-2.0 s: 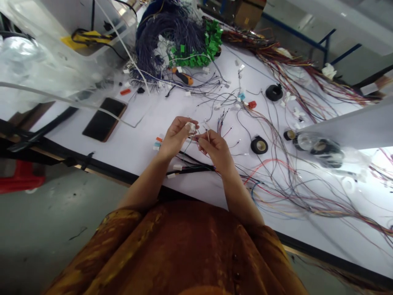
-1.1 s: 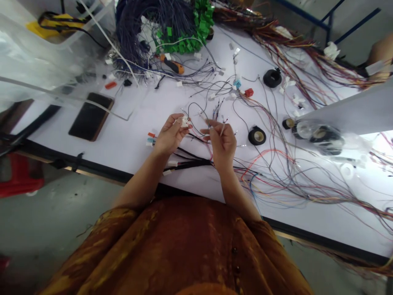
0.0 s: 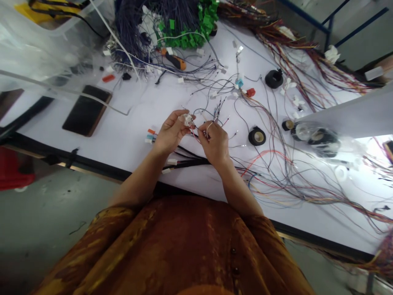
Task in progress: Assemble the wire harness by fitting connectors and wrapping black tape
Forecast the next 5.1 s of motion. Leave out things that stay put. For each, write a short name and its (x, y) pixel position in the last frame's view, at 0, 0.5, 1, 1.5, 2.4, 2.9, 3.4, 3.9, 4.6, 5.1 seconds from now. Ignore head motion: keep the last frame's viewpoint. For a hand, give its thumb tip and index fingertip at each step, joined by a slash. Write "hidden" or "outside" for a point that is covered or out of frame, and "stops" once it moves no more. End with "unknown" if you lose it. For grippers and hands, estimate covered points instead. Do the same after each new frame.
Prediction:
left hand: (187, 113)/(187, 113) (191, 116)/(190, 117) (191, 117)/(191, 117) (194, 122)/(192, 119) (191, 120)/(194, 119) (185, 116)/(193, 117) (186, 117)/(192, 115) (192, 121)/(196, 118) (188, 117)/(191, 119) (190, 117)/(193, 119)
right hand: (200, 128)/(201, 135) (199, 128)/(200, 138) (204, 130)/(204, 137) (203, 130)/(205, 138) (201, 131)/(202, 138) (199, 132)/(200, 138) (202, 129)/(203, 136) (198, 132)/(198, 139) (228, 124)/(227, 128) (209, 115)/(210, 118)

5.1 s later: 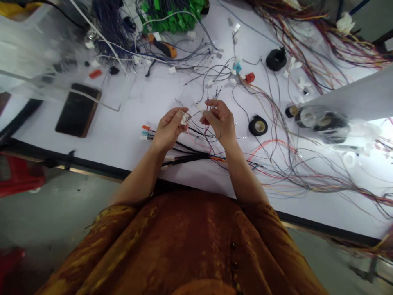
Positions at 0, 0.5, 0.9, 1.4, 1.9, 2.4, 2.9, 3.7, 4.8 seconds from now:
white multi-pin connector: (185, 119) (181, 117) (183, 117) (185, 118) (183, 118) (185, 121) (184, 119) (179, 123) (180, 126)
right hand: (203, 106)/(204, 109) (198, 123)/(202, 128) (197, 124)/(199, 129) (194, 120)/(198, 126) (196, 122)/(195, 128) (192, 124)/(192, 129) (190, 116)/(192, 113) (245, 93)/(243, 92) (223, 132)/(219, 137)

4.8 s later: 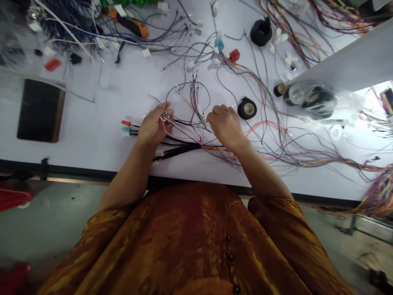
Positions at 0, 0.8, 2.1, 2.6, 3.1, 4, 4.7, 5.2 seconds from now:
white multi-pin connector: (164, 117) (164, 117) (162, 109) (165, 110) (165, 110) (170, 116) (173, 117) (146, 107)
left hand: (165, 100)/(168, 104) (168, 101)/(169, 104) (158, 97)/(165, 102) (157, 91)/(171, 100) (159, 94)/(171, 99) (170, 101)/(175, 105) (172, 102)/(179, 108) (159, 106)/(151, 105)
right hand: (211, 119)/(207, 124) (206, 119)/(200, 117) (205, 121)/(208, 117) (183, 122)/(183, 126) (185, 121)/(182, 124) (179, 116)/(178, 123) (179, 117)/(181, 126) (223, 107)/(219, 104)

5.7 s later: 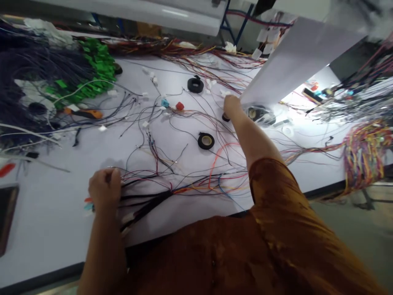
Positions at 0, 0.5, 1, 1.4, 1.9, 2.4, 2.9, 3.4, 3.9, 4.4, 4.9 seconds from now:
white multi-pin connector: (111, 173) (114, 176) (118, 179) stops
small white connector: (225, 95) (201, 150) (200, 219) (212, 193) hidden hidden hidden hidden (161, 229) (147, 255) (118, 271)
multicolored wire harness with black taped branches: (178, 190) (180, 193) (180, 191) (181, 189) (179, 190) (179, 191) (178, 190) (177, 196) (175, 203) (174, 203) (167, 206)
left hand: (117, 172)/(115, 175) (124, 186)/(129, 176) (190, 203)/(192, 201) (206, 186)/(207, 186) (209, 185)/(209, 183) (211, 186)/(209, 187) (203, 185)/(203, 187) unknown
right hand: (218, 106)/(223, 103) (201, 143)/(201, 140) (216, 183)/(213, 181) (209, 183)/(205, 183) (211, 186)/(212, 185) (212, 187)/(211, 186) (206, 192)/(200, 187) (247, 213)/(226, 215) (177, 219)/(171, 216) (165, 218)/(171, 221) (165, 223)/(156, 223)

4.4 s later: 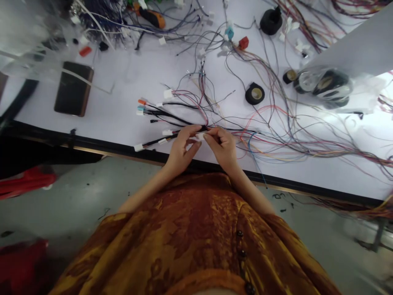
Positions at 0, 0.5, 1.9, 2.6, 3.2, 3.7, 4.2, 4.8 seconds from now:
small white connector: (200, 135) (181, 133) (179, 138) (154, 151) hidden hidden hidden hidden
left hand: (203, 142)/(204, 131) (182, 134)/(179, 129) (179, 138)/(179, 134) (157, 153)/(154, 152) (206, 138)/(205, 135) (254, 121)/(257, 118) (257, 119)/(259, 118) (259, 121)/(257, 119)
right hand: (204, 135)/(206, 141) (205, 136)/(196, 135) (200, 144)/(196, 148) (237, 139)/(232, 139) (248, 129)/(246, 132) (250, 130)/(251, 130) (283, 129)/(278, 127) (260, 141)/(253, 139)

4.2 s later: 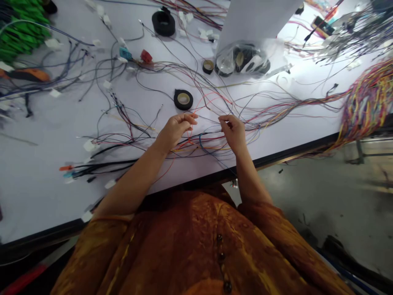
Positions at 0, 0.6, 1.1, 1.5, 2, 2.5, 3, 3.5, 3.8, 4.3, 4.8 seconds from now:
left hand: (192, 126)/(193, 124) (195, 126)/(192, 125) (193, 123)/(195, 122) (190, 122)/(193, 119) (185, 125)/(188, 122) (190, 126)/(189, 130) (190, 128)/(192, 129) (187, 126)/(192, 122) (190, 128)/(193, 122) (201, 131)/(202, 130) (200, 132)/(200, 130)
right hand: (221, 122)/(217, 121) (208, 142)/(203, 143) (205, 143)/(203, 143) (202, 138)/(201, 135) (202, 133)/(198, 131) (202, 117)/(202, 118) (265, 91)/(253, 92) (224, 83)/(223, 78) (202, 135)/(201, 137) stops

